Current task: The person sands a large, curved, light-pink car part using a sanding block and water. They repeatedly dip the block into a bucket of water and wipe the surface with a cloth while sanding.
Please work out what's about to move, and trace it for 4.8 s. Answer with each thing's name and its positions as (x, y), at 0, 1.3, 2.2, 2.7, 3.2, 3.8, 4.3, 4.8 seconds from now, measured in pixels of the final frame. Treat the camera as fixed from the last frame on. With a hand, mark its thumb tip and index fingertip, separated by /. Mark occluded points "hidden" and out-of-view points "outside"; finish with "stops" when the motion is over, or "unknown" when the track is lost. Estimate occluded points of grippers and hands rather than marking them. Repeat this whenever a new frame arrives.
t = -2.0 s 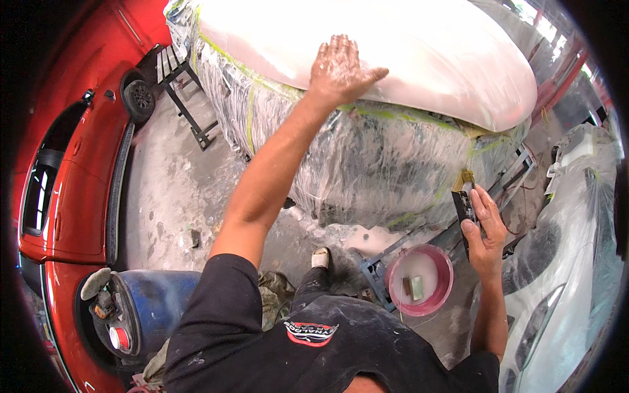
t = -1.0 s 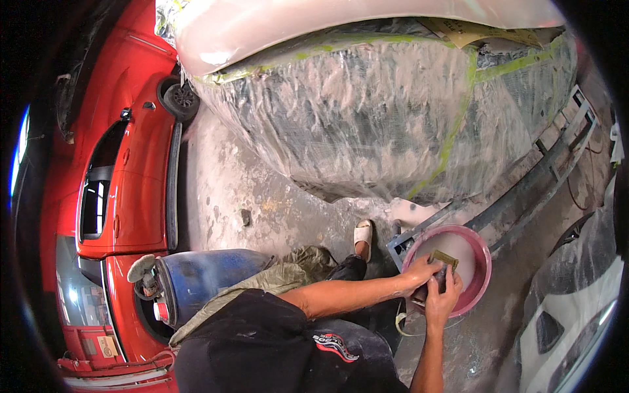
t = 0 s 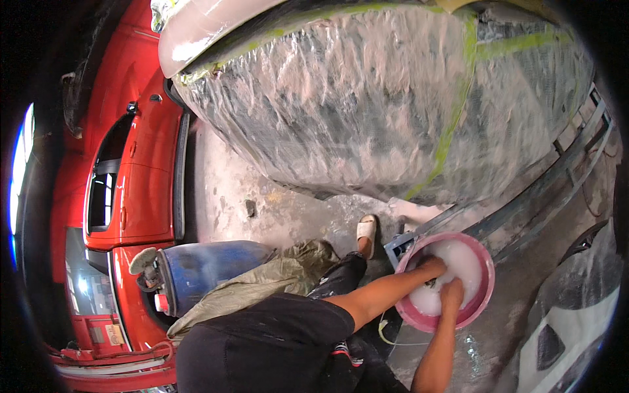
black sanding block with sandpaper: (430, 275) (422, 276) (275, 255) (260, 233) (169, 126) (172, 28) (184, 34) (189, 26)
pink cloth: hidden hidden outside outside (173, 24) outside outside outside
left hand: (448, 271)/(439, 268) (444, 284)/(452, 259) (280, 255)/(265, 245) (261, 232)/(253, 230) (170, 120)/(165, 114) (179, 23)/(172, 22) (193, 42)/(183, 25) (196, 29)/(186, 20)
right hand: (446, 286)/(450, 284) (440, 262)/(442, 257) unknown

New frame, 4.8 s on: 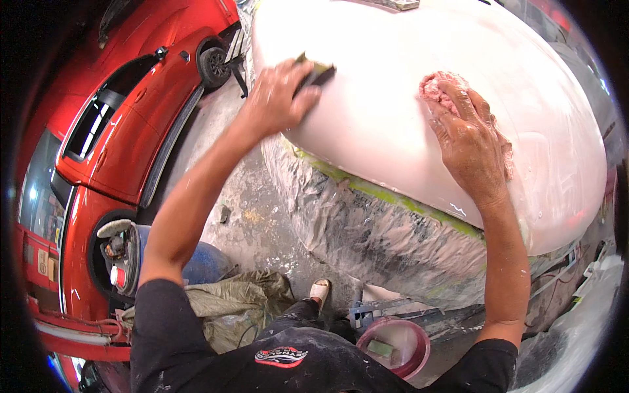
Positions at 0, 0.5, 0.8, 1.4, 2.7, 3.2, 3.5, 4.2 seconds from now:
black sanding block with sandpaper: (310, 79) (312, 74) (269, 37) (283, 44) (271, 29) (262, 32) (297, 72) (265, 36)
pink cloth: (444, 93) (447, 94) (430, 89) (435, 91) (435, 89) (433, 91) (451, 95) (428, 90)
left hand: (317, 92)/(307, 64) (319, 88)/(314, 61) (276, 42)/(268, 31) (288, 51)/(281, 34) (275, 30)/(270, 24) (268, 32)/(261, 27) (296, 88)/(297, 62) (271, 37)/(263, 31)
right hand: (442, 122)/(434, 100) (444, 124)/(436, 100) (430, 123)/(421, 101) (435, 123)/(426, 101) (433, 126)/(424, 102) (433, 126)/(426, 103) (447, 130)/(442, 109) (432, 127)/(422, 102)

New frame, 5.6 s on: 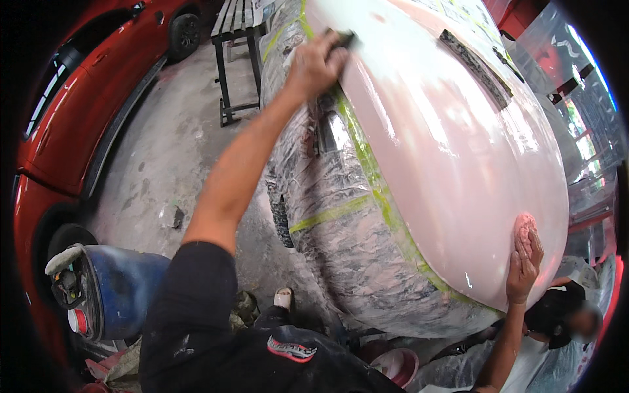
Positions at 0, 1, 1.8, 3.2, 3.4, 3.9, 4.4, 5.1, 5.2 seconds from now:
black sanding block with sandpaper: (337, 45) (325, 20) (404, 176) (228, 236) (237, 244) (256, 268) (325, 321) (392, 364) (397, 369)
pink cloth: (525, 230) (518, 223) (534, 227) (515, 266) (523, 281) (440, 347) (376, 372) hidden hidden
left hand: (349, 59)/(341, 39) (324, 29)/(320, 18) (394, 207)/(404, 165) (230, 233)/(219, 220) (239, 238)/(231, 228) (264, 261)/(262, 250) (337, 324)/(337, 311) (398, 365)/(398, 352) (407, 365)/(405, 358)
right hand: (517, 256)/(519, 238) (510, 245)/(516, 228) (520, 241)/(524, 222) (504, 282)/(514, 261) (513, 297)/(523, 282) (438, 353)/(444, 350) (386, 374)/(387, 372) (379, 390)/(386, 383) (384, 391)/(394, 383)

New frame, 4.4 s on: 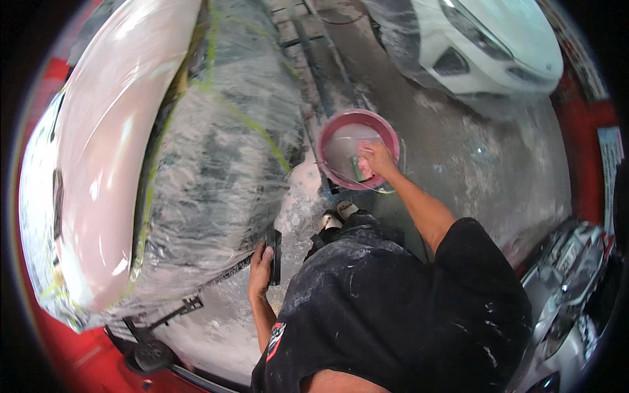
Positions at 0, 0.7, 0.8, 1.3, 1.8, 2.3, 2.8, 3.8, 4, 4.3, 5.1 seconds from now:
black sanding block with sandpaper: (273, 256) (327, 163) (336, 151) (366, 127) (357, 111) (341, 63) (341, 49) (385, 55) (372, 49) (364, 40) (351, 38)
pink cloth: (366, 157) hidden hidden hidden hidden (368, 127) (368, 127) (367, 165) (370, 168) hidden hidden
left hand: (270, 249)/(267, 241) (321, 159)/(312, 155) (325, 143)/(323, 141) (342, 131)/(348, 125) (350, 123)/(344, 124) (353, 73)/(333, 75) (367, 52)/(344, 56) (364, 163)/(360, 173) (373, 164)/(370, 174) (371, 171)/(371, 179) (372, 170)/(373, 174)
right hand: (361, 150)/(361, 146) (366, 173)/(358, 163) (370, 164)/(359, 151) (385, 131)/(370, 114) (358, 99)/(355, 103) (343, 68)/(334, 61) (344, 56)/(331, 44) (381, 54)/(372, 53) (371, 48)/(362, 47) (361, 40)/(352, 40) (348, 38)/(338, 39)

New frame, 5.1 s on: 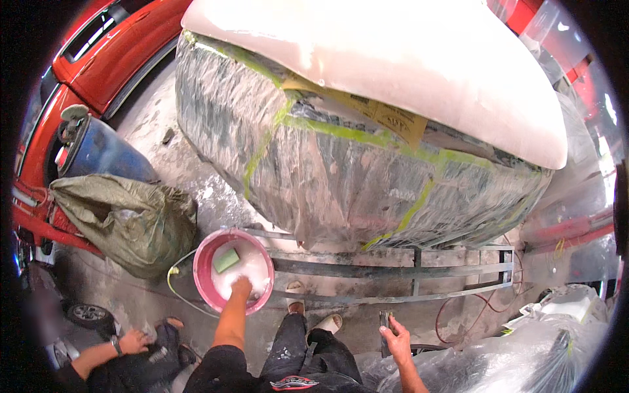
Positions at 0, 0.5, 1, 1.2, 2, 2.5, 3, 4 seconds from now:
black sanding block with sandpaper: (384, 332) (389, 307) (445, 282) (448, 288) (501, 254) (505, 240) (509, 147) (471, 81)
pink cloth: hidden (234, 277) outside outside (535, 119) (384, 7) (362, 9) (212, 186)
left hand: (251, 283)/(249, 283) (227, 275)/(224, 272) outside (341, 2)/outside (531, 120)/(531, 106) (369, 10)/outside (368, 15)/(348, 1) (207, 190)/(216, 183)
right hand: (384, 329)/(392, 318) (383, 303)/(396, 290) (442, 276)/(452, 259) (446, 290)/(455, 273) (502, 257)/(505, 231) (502, 257)/(509, 218) (500, 158)/(515, 116) (450, 83)/(464, 59)

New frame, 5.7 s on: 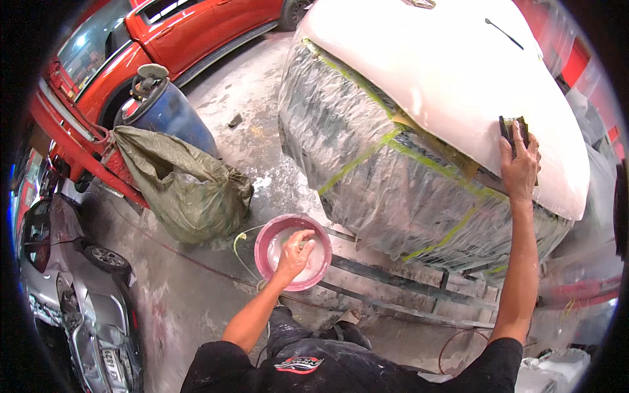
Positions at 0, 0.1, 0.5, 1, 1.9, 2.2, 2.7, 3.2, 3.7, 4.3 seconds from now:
black sanding block with sandpaper: (514, 138) (526, 137) (445, 88) (422, 73) (407, 78) (402, 48) (402, 49) (395, 8) (402, 8) (401, 10)
left hand: (313, 240)/(312, 229) (297, 236)/(296, 222) (174, 200)/(177, 192) (207, 133)/(212, 122) (414, 47)/(423, 34) (397, 20)/(405, 12) outside stops
right hand: (515, 142)/(526, 125) (521, 142)/(531, 127) (433, 92)/(450, 74) (408, 77)/(418, 61) (395, 91)/(409, 72) (389, 61)/(402, 47) (392, 65)/(396, 42) (391, 13)/(399, 8) (392, 13)/(402, 10) (387, 9)/(398, 13)

